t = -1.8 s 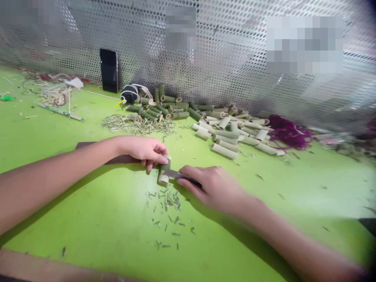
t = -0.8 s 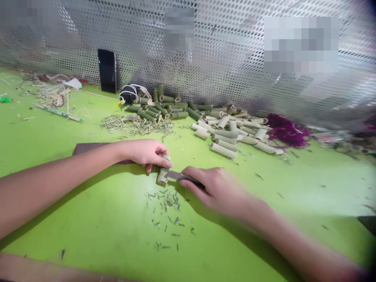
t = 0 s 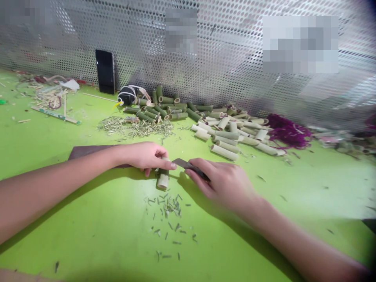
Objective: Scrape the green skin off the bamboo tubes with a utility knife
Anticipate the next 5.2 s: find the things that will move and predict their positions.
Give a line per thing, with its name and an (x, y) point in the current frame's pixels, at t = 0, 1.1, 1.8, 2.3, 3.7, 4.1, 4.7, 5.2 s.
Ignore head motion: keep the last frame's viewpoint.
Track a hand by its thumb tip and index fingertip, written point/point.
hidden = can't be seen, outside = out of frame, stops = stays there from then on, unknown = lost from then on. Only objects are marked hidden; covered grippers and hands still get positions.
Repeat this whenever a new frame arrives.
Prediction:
black-handled utility knife: (192, 168) (195, 164) (191, 166) (195, 164) (180, 176) (190, 182) (180, 178) (181, 175)
right hand: (189, 168)/(188, 170) (193, 164)/(193, 166) (187, 167)/(187, 168) (192, 164)/(192, 166) (176, 178)/(181, 184) (182, 186)/(189, 195) (177, 179)/(179, 184) (178, 176)/(178, 181)

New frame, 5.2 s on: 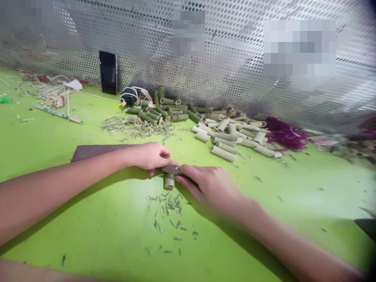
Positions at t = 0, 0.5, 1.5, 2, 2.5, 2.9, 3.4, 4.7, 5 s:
black-handled utility knife: (182, 175) (189, 182) (185, 176) (181, 175) (179, 175) (195, 185) (182, 175) (190, 184) (186, 174)
right hand: (179, 176)/(179, 181) (185, 183)/(187, 190) (180, 178)/(184, 187) (178, 177)/(179, 181) (177, 177)/(179, 183) (187, 187)/(191, 196) (179, 176)/(179, 181) (182, 187)/(188, 197) (183, 175)/(185, 181)

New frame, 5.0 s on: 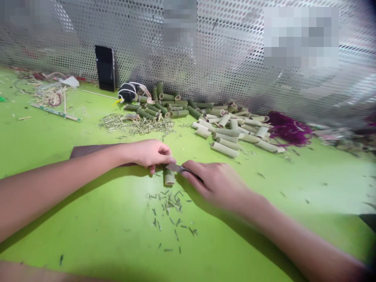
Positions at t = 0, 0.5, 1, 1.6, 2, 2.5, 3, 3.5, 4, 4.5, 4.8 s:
black-handled utility knife: (186, 172) (193, 179) (183, 173) (191, 196) (184, 173) (187, 178) (183, 172) (199, 179) (192, 182) (185, 173) (184, 172)
right hand: (183, 172)/(185, 179) (182, 179)/(188, 189) (180, 175)/(179, 177) (182, 194)/(189, 205) (180, 173)/(179, 177) (182, 180)/(187, 191) (179, 173)/(178, 176) (189, 182)/(196, 190) (184, 187)/(192, 195) (180, 174)/(178, 176) (179, 174)/(177, 178)

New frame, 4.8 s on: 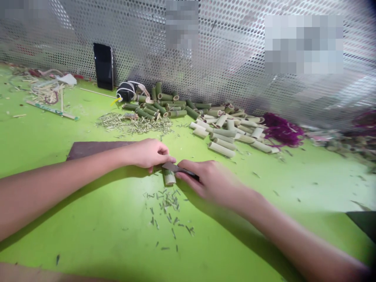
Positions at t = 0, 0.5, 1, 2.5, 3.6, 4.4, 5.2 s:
black-handled utility knife: (182, 171) (184, 172) (181, 171) (186, 173) (184, 172) (186, 181) (186, 182)
left hand: (179, 164)/(161, 165) (180, 165)/(162, 164) (177, 165)/(164, 166) (172, 167)/(164, 167) (174, 168)/(162, 166) (176, 169)/(163, 166) (179, 168)/(164, 166)
right hand: (177, 173)/(175, 177) (180, 173)/(179, 177) (177, 172)/(179, 177) (180, 173)/(182, 178) (180, 174)/(180, 179) (180, 182)/(180, 186) (180, 185)/(183, 194)

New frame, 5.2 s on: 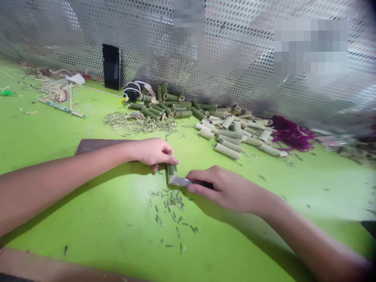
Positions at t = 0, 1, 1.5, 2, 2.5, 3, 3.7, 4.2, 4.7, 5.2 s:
black-handled utility knife: (192, 183) (186, 171) (193, 179) (188, 170) (196, 188) (185, 172) (195, 173) (189, 183) (184, 174) (190, 186)
left hand: (185, 168)/(169, 165) (184, 165)/(169, 166) (182, 165)/(170, 164) (182, 165)/(170, 165) (179, 163)/(169, 165) (183, 167)/(169, 166) (178, 164)/(169, 166) (178, 164)/(168, 167) (183, 167)/(167, 166) (181, 166)/(168, 166)
right hand: (186, 185)/(188, 195) (182, 173)/(182, 177) (188, 181)/(186, 185) (183, 173)/(183, 178) (188, 190)/(193, 198) (182, 173)/(180, 177) (188, 175)/(190, 182) (181, 187)/(186, 197) (180, 175)/(179, 178) (184, 187)/(186, 196)

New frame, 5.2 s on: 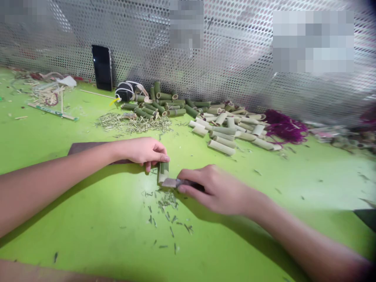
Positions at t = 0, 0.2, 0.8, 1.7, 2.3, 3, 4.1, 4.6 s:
black-handled utility knife: (183, 184) (180, 171) (178, 169) (175, 168) (182, 170) (177, 170) (189, 177) (181, 174)
right hand: (177, 186)/(180, 194) (176, 172)/(178, 177) (173, 172)/(176, 178) (173, 171)/(178, 177) (180, 172)/(182, 178) (174, 172)/(175, 178) (182, 178)/(188, 188) (175, 176)/(177, 184)

